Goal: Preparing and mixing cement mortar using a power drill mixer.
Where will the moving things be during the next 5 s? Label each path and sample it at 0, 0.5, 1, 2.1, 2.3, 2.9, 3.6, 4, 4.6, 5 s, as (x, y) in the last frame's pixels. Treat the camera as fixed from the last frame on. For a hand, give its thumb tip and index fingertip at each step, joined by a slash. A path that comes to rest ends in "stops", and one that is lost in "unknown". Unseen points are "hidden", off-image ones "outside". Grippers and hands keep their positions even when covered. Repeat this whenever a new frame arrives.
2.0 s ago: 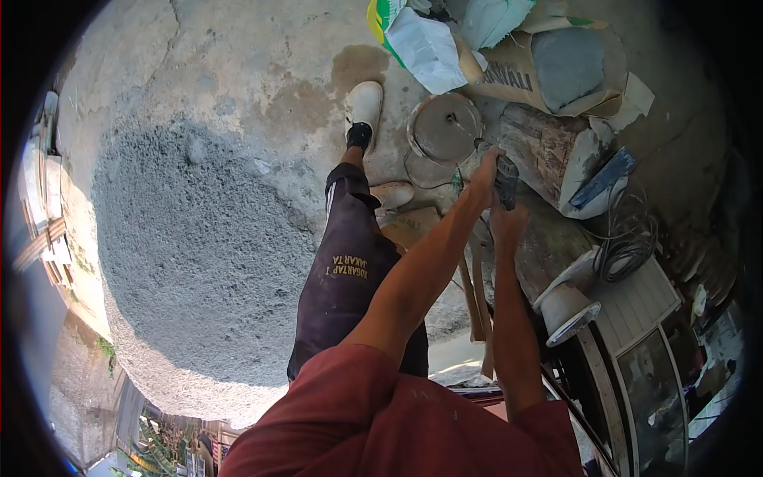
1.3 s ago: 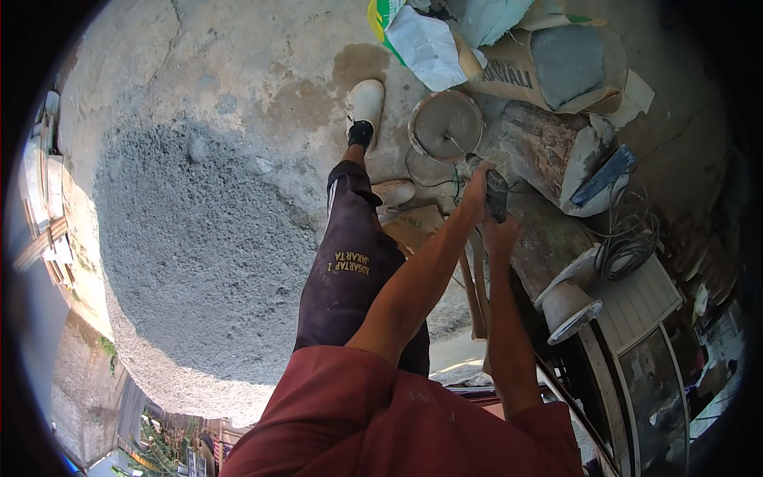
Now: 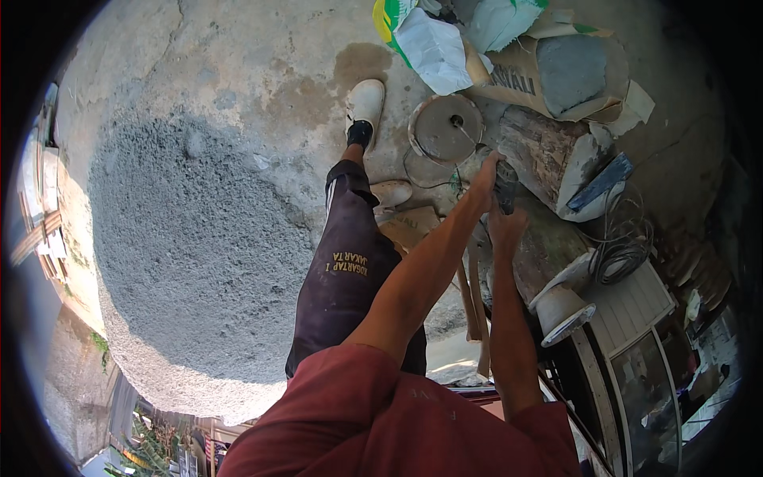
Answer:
power drill with mixing paddle: (503, 180) (495, 194) (488, 187) (498, 192) (491, 193) (491, 176) (496, 187) stops
left hand: (502, 154)/(507, 168) (493, 169)/(499, 182) (484, 161)/(489, 175) (496, 167)/(503, 179) (488, 170)/(494, 183) (485, 148)/(494, 162) (493, 164)/(500, 176) (490, 163)/(494, 175) stops
right hand: (492, 197)/(500, 204) (483, 211)/(489, 217) (478, 205)/(483, 212) (486, 209)/(493, 213) (479, 212)/(485, 217) (478, 194)/(483, 201) (486, 206)/(492, 212) (483, 206)/(488, 211) stops

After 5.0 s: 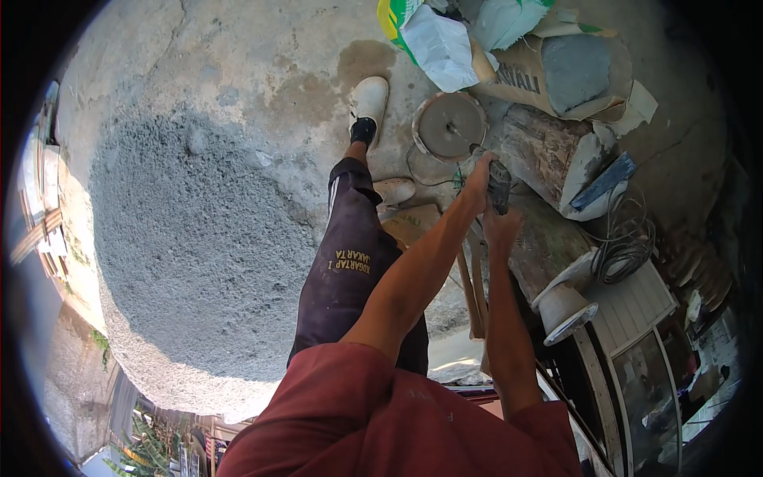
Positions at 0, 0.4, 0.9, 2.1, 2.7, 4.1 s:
power drill with mixing paddle: (498, 181) (498, 181) (499, 182) (500, 180) (499, 181) (518, 217)
left hand: (496, 155)/(501, 169) (496, 154)/(501, 168) (496, 155)/(502, 168) (497, 154)/(501, 167) (495, 154)/(500, 167) (385, 217)/(352, 177)
right hand: (486, 199)/(492, 205) (486, 197)/(491, 203) (486, 198)/(493, 205) (489, 197)/(494, 205) (486, 197)/(492, 203) (512, 247)/(516, 255)

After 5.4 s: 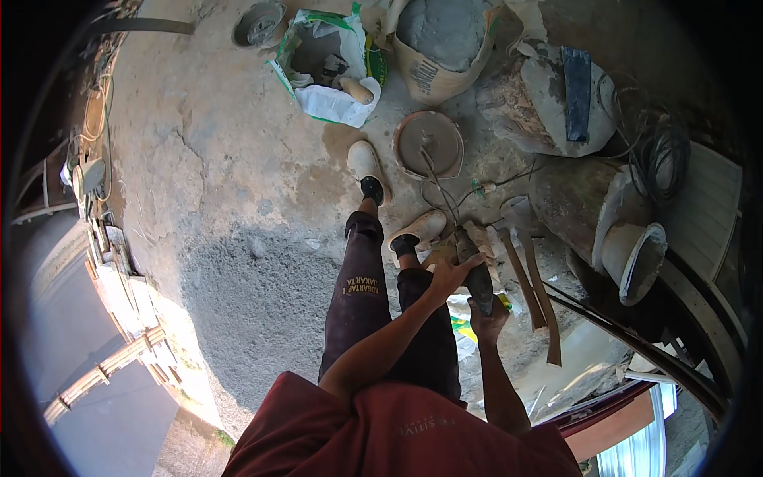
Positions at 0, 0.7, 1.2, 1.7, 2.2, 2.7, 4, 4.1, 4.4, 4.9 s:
power drill with mixing paddle: (471, 262) (458, 268) (416, 276) (382, 268) (379, 256) (382, 254) (397, 269) (400, 271) (439, 275) (469, 257)
left hand: (481, 256)/(475, 260) (471, 269)/(462, 269) (425, 290)/(419, 274) (391, 281)/(389, 269) (386, 269)/(384, 260) (392, 265)/(389, 255) (404, 281)/(401, 270) (407, 283)/(404, 274) (443, 274)/(435, 277) (238, 287)/(241, 287)
right hand: (467, 299)/(479, 297) (453, 300)/(461, 301) (404, 302)/(409, 299) (373, 284)/(379, 283) (371, 273)/(379, 269) (374, 270)/(381, 266) (382, 289)/(386, 287) (384, 293)/(390, 291) (420, 304)/(425, 309) (451, 283)/(453, 296)

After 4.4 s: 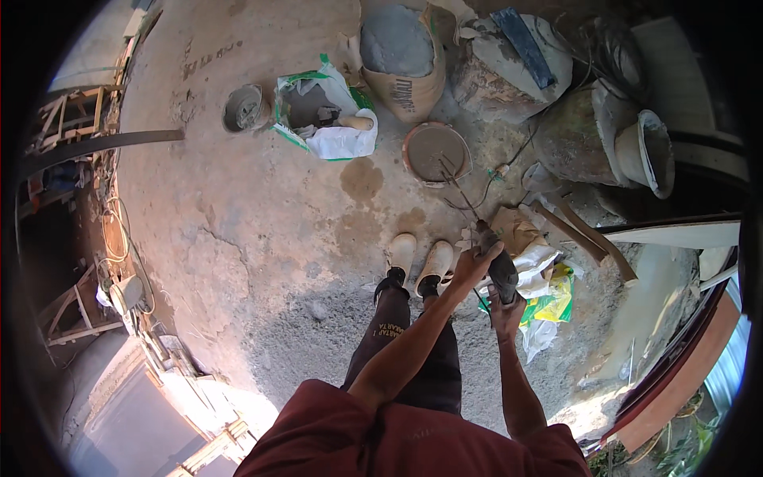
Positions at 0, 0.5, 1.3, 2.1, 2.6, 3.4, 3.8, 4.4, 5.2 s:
power drill with mixing paddle: (495, 254) (511, 217) (557, 238) (552, 278) (529, 295) (537, 282) (569, 276) (589, 226) (569, 197)
reddish bucket of mortar with wire handle: (436, 155) (436, 155) (436, 155) (436, 155) (436, 155) (446, 152) (435, 112) outside (303, 44)
left hand: (498, 249)/(491, 259) (311, 344)/(314, 346) (335, 294)/(337, 290) (426, 193)/(417, 185) (457, 187)/(461, 184) (434, 174)/(433, 167) (440, 52)/(412, 61) unknown
right hand: (489, 289)/(495, 293) (506, 246)/(514, 261) (551, 266)/(550, 279) (549, 311)/(536, 324) (525, 319)/(515, 329) (528, 312)/(515, 331) (562, 302)/(549, 316) (589, 245)/(575, 266) (570, 216)/(563, 240)

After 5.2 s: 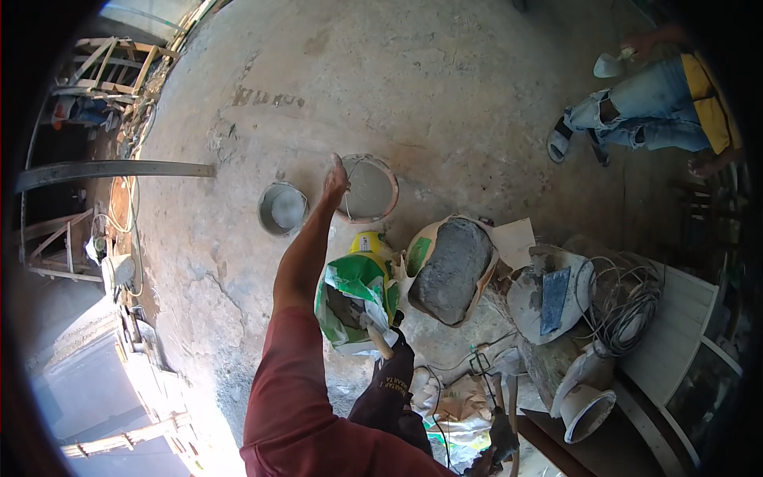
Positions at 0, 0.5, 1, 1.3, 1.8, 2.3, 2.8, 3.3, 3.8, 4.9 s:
power drill with mixing paddle: (501, 432) (495, 427) (486, 429) (479, 441) outside outside outside outside outside (542, 449)
left hand: (332, 154)/(345, 179) (332, 173)/(348, 188) (269, 282)/(282, 290) (312, 369)/(316, 366) (306, 390)/(306, 381) (288, 393)/(287, 378) (295, 410)/(297, 404) (303, 403)/(301, 391) (325, 389)/(323, 379) (347, 344)/(347, 343)
right hand: (490, 447)/(480, 454) (486, 441)/(475, 450) (477, 441)/(472, 445) (466, 452)/(471, 450) outside outside outside outside outside (550, 448)/(549, 456)

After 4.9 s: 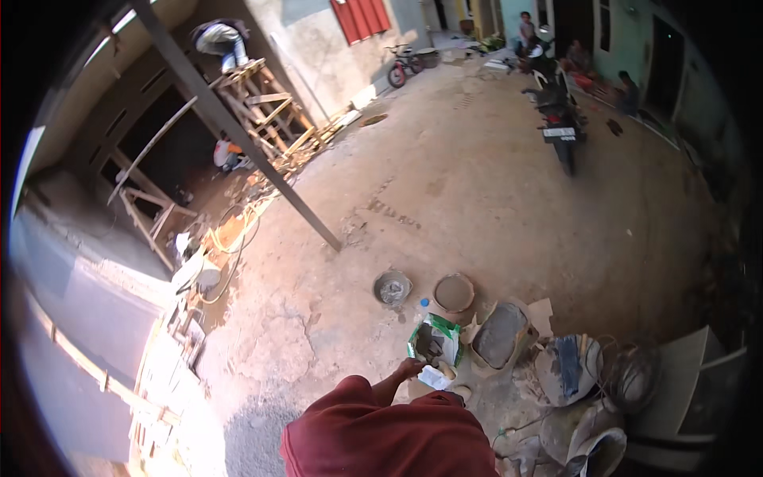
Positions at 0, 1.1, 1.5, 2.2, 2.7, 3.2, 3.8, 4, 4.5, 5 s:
power drill with mixing paddle: (560, 470) outside outside outside outside outside outside outside stops
left hand: (426, 362)/(422, 367) (414, 362)/(412, 362) (415, 345)/(412, 348) (433, 334)/(428, 336) (424, 327)/(419, 329) (421, 336)/(416, 337) (465, 352)/(462, 355) (448, 367)/(444, 370) (427, 359)/(423, 363) (431, 347)/(427, 349)
right hand: (568, 466)/outside outside outside outside outside outside outside outside stops

